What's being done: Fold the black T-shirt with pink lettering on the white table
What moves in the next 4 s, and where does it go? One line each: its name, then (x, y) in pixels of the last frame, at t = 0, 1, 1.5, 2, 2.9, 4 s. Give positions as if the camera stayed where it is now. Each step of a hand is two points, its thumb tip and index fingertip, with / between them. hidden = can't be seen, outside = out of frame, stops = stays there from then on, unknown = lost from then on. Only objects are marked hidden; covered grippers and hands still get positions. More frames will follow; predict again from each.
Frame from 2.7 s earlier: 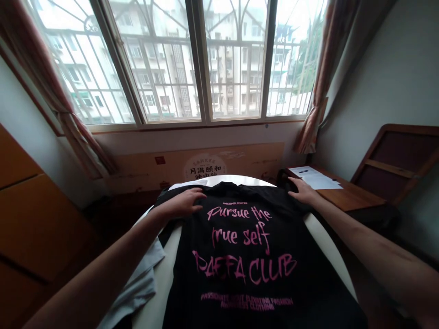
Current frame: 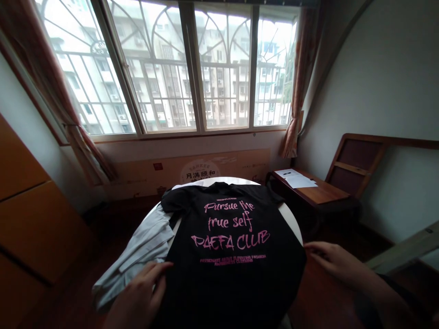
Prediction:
black T-shirt with pink lettering: (232, 247) (232, 240) (231, 242) (229, 241) (226, 233) (227, 234)
left hand: (163, 276)/(172, 267) (174, 191)/(169, 193) (172, 189)/(171, 187) (175, 179)/(174, 174) (169, 184)/(165, 179) (183, 306)/(195, 289)
right hand: (310, 254)/(300, 250) (262, 192)/(257, 189) (241, 197)/(239, 187) (228, 198)/(230, 192) (227, 192)/(228, 188) (311, 303)/(294, 267)

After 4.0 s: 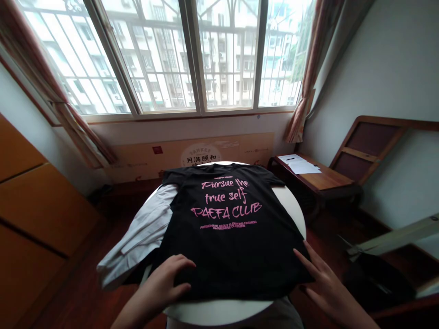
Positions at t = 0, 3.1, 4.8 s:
left hand: (185, 286)/(196, 271) (158, 185)/(162, 185) (161, 169)/(161, 171)

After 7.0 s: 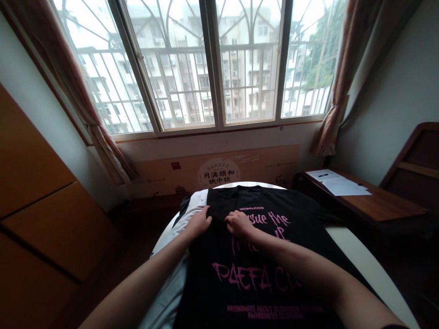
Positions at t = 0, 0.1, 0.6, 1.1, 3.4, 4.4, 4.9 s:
left hand: (209, 217)/(208, 206) (207, 218)/(209, 206) (208, 221)/(213, 217) (205, 224)/(213, 223) (334, 286)/(323, 256) (338, 292)/(325, 262) (336, 291)/(325, 262)
right hand: (228, 224)/(226, 224) (228, 223)/(226, 222) (221, 204)/(218, 204) (208, 193)/(209, 190) (323, 204)/(318, 209) (327, 201)/(323, 192) (332, 201)/(328, 195)

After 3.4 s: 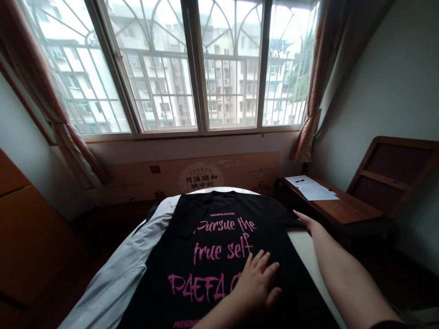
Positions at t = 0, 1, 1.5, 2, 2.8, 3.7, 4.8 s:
right hand: (291, 210)/(287, 216) (295, 208)/(293, 199) (299, 208)/(297, 201) (279, 192)/(277, 183) (276, 226)/(271, 209) (251, 204)/(251, 198) (258, 212)/(258, 201)

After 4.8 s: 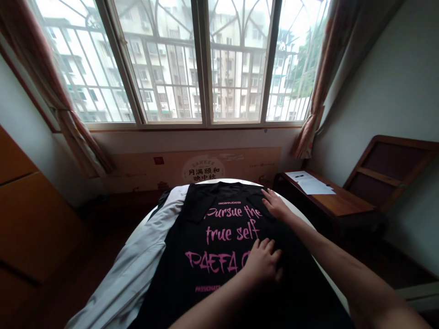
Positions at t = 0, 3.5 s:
left hand: (287, 271)/(283, 250) outside
right hand: (264, 200)/(263, 190) outside

